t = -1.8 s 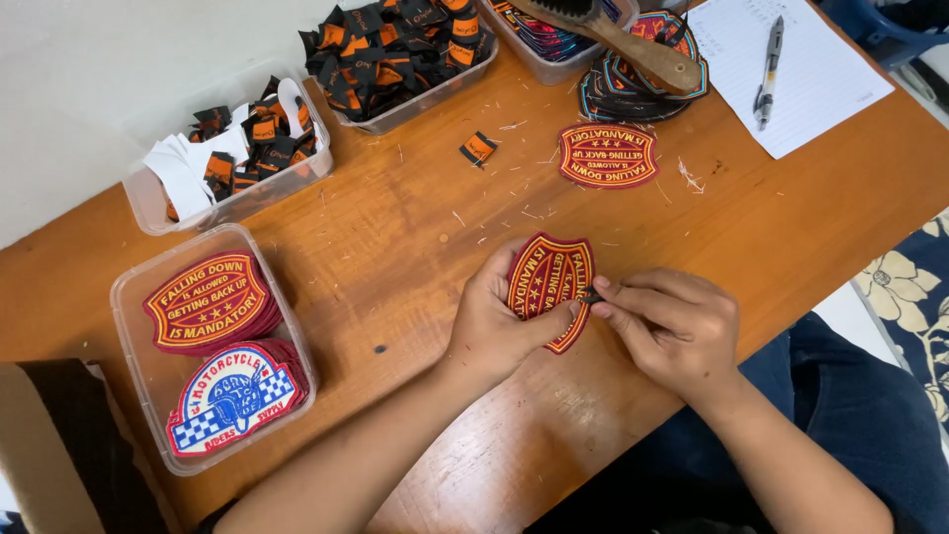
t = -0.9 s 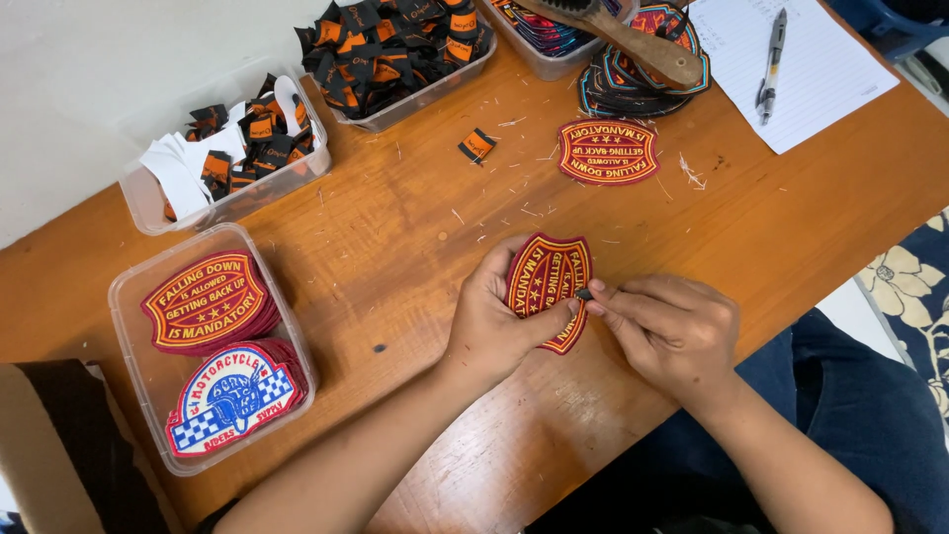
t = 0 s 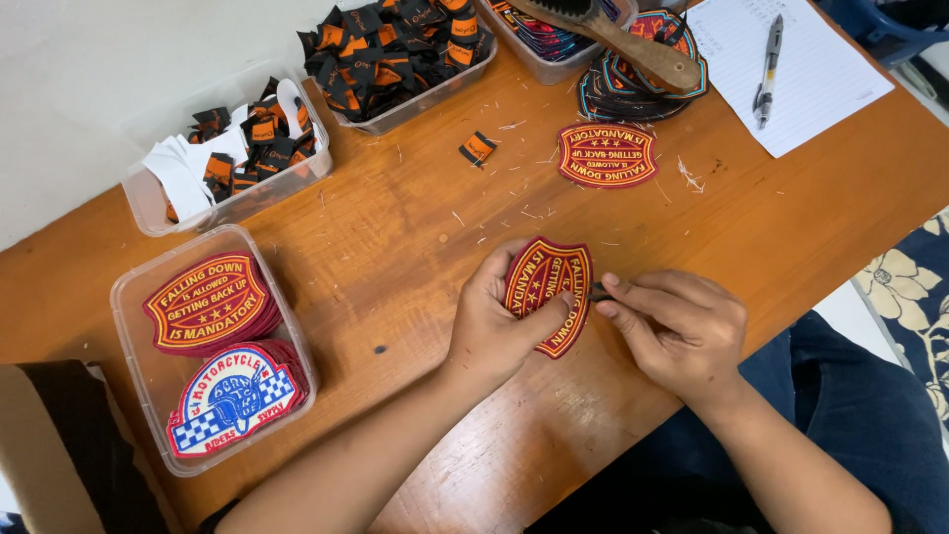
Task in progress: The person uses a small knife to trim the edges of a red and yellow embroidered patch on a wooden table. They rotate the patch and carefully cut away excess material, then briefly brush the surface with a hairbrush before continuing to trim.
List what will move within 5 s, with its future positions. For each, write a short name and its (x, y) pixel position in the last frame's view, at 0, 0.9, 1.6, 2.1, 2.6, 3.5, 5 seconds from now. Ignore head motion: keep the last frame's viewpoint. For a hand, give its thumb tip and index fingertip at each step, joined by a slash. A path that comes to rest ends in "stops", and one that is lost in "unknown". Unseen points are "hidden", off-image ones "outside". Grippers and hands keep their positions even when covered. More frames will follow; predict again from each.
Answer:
red and yellow embroidered patch: (550, 295) (548, 301) (551, 307) (552, 311) (552, 312) (551, 309) (574, 321)
small black thread snips: (605, 294) (594, 304) (606, 291) (606, 284) (606, 285) (606, 289) (664, 274)
left hand: (569, 301)/(547, 243) (559, 286)/(556, 251) (564, 289)/(560, 255) (567, 294)/(568, 265) (572, 296)/(573, 266) (566, 292)/(566, 263) (563, 288)/(587, 297)
right hand: (603, 293)/(607, 286) (590, 298)/(583, 301) (601, 287)/(603, 283) (600, 283)/(602, 277) (596, 285)/(600, 278) (603, 289)/(602, 286) (630, 254)/(622, 267)

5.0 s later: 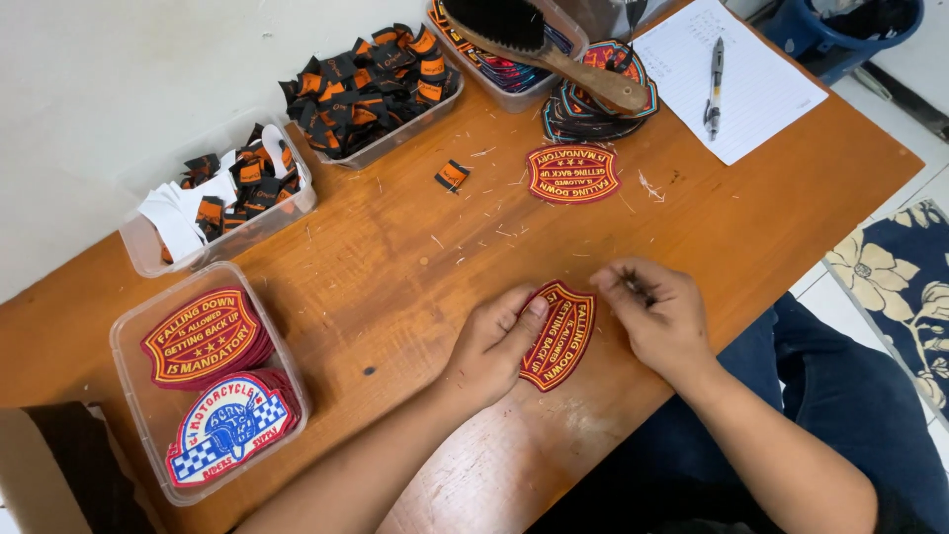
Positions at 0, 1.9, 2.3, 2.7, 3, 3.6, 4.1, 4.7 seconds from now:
red and yellow embroidered patch: (553, 335) (560, 292) (561, 293) (567, 292) (557, 306) (556, 333) (560, 330) (565, 325)
small black thread snips: (635, 285) (631, 289) (632, 288) (638, 288) (632, 306) (601, 318) stops
right hand: (602, 268)/(596, 281) (594, 283)/(588, 292) (593, 280)/(586, 295) (603, 285)/(590, 291) (595, 325)/(593, 302) (594, 324)/(596, 308) stops

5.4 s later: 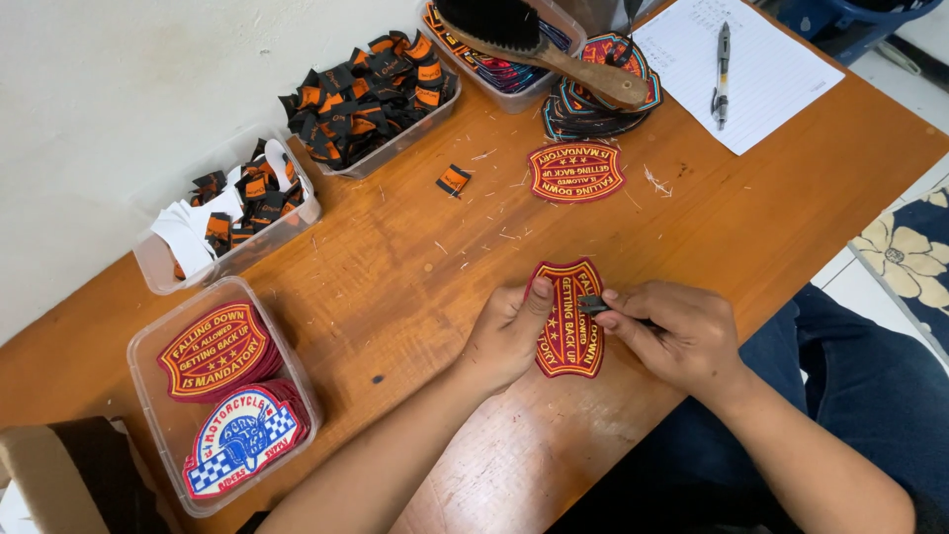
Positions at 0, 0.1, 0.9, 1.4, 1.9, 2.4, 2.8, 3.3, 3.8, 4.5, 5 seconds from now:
red and yellow embroidered patch: (566, 317) (566, 317) (565, 308) (584, 320) (584, 311) (582, 281) (584, 271) (583, 279) (600, 301) stops
small black thread snips: (605, 307) (605, 307) (640, 299) (681, 262) (667, 267) (658, 276) (682, 267) (688, 272) (676, 284) stops
left hand: (549, 276)/(586, 325) (552, 271)/(592, 325) (547, 257)/(600, 313) (569, 292)/(565, 346) (566, 279)/(567, 343) (567, 268)/(589, 273) (555, 270)/(560, 251) (585, 298)/(582, 266) (611, 330)/(620, 307) (581, 300)/(594, 271) (583, 306)/(588, 280)
right hand: (600, 307)/(607, 309) (599, 306)/(605, 311) (623, 291)/(631, 295) (654, 247)/(649, 254) (633, 250)/(627, 265) (627, 274)/(621, 284) (645, 262)/(635, 273) (624, 273)/(639, 260) (627, 287)/(623, 285) (635, 281)/(645, 305) (633, 281)/(634, 298)

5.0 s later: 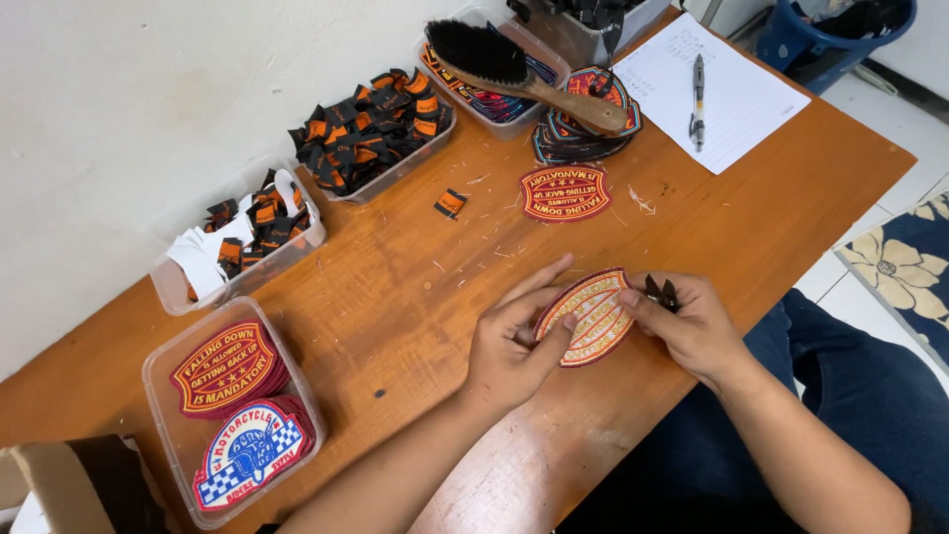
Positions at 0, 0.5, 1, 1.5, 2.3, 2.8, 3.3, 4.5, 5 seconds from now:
red and yellow embroidered patch: (587, 316) (589, 311) (587, 297) (582, 302) (584, 312) (579, 337) (582, 339) (592, 333) (593, 272)
small black thread snips: (663, 295) (667, 290) (603, 306) (606, 317) (618, 318) (614, 329) (617, 332) (676, 262) (699, 293)
left hand: (574, 319)/(578, 294) (566, 322)/(577, 296) (571, 306)/(572, 292) (569, 308)/(571, 301) (571, 304)/(576, 305) (568, 310)/(577, 316) (572, 311)/(580, 319) (565, 304)/(577, 311) (508, 266)/(549, 254)
right hand: (624, 296)/(626, 312) (626, 293)/(620, 297) (597, 317)/(600, 302) (596, 320)/(596, 310) (597, 321)/(604, 316) (598, 332)/(604, 326) (603, 334)/(606, 330) (682, 267)/(653, 251) (640, 290)/(651, 282)

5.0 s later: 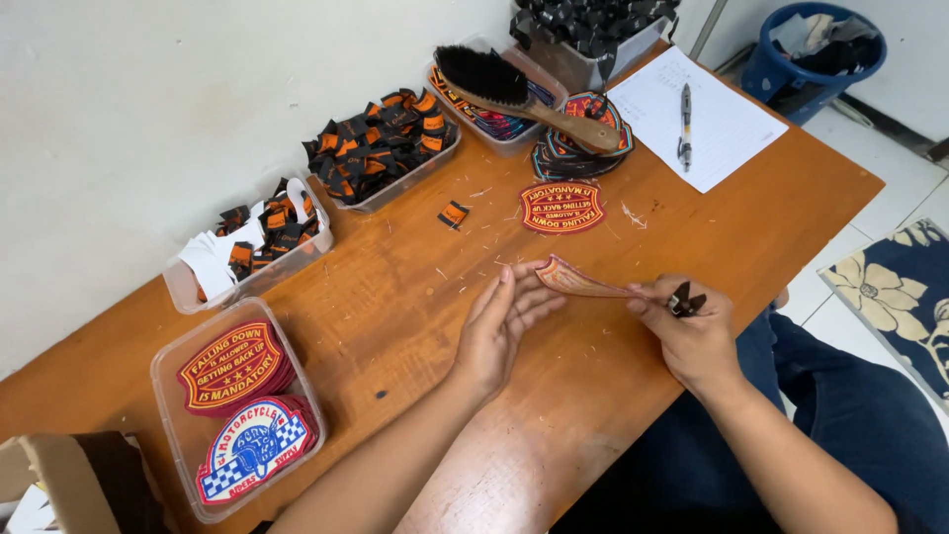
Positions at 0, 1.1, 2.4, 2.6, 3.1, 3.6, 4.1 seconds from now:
red and yellow embroidered patch: (586, 282) (591, 305) (587, 298) (586, 295) (579, 284) stops
small black thread snips: (684, 303) (668, 287) (657, 289) stops
left hand: (506, 272)/(544, 263) (578, 314)/(565, 297) (572, 312)/(561, 277) (557, 303)/(559, 274) (531, 289)/(545, 270) stops
right hand: (629, 299)/(640, 292) (629, 277)/(634, 289) (617, 275)/(621, 290) (623, 275)/(626, 290) stops

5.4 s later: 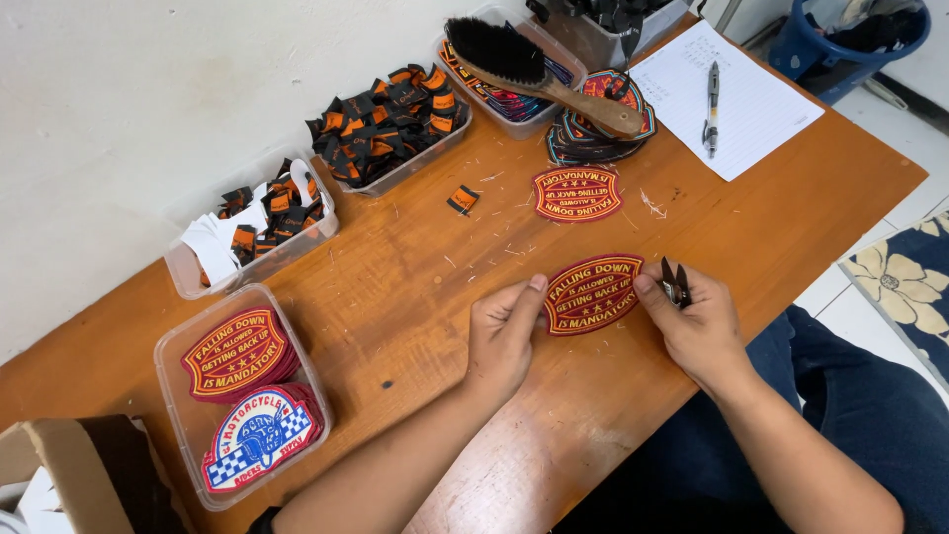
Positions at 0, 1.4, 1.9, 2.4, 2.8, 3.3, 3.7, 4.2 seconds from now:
red and yellow embroidered patch: (592, 294) (578, 329) (583, 333) stops
small black thread snips: (675, 285) (618, 296) stops
left hand: (542, 280)/(568, 307) (598, 322)/(594, 295) (598, 327)/(601, 297) (598, 326)/(600, 294) (598, 328)/(601, 297) (600, 327)/(601, 296) stops
right hand: (638, 274)/(639, 285) (617, 303)/(609, 279) (619, 300)/(612, 283) (619, 298)/(614, 285) (622, 296)/(613, 285) (624, 293)/(618, 285) (623, 294)/(618, 281) (621, 300)/(617, 286)

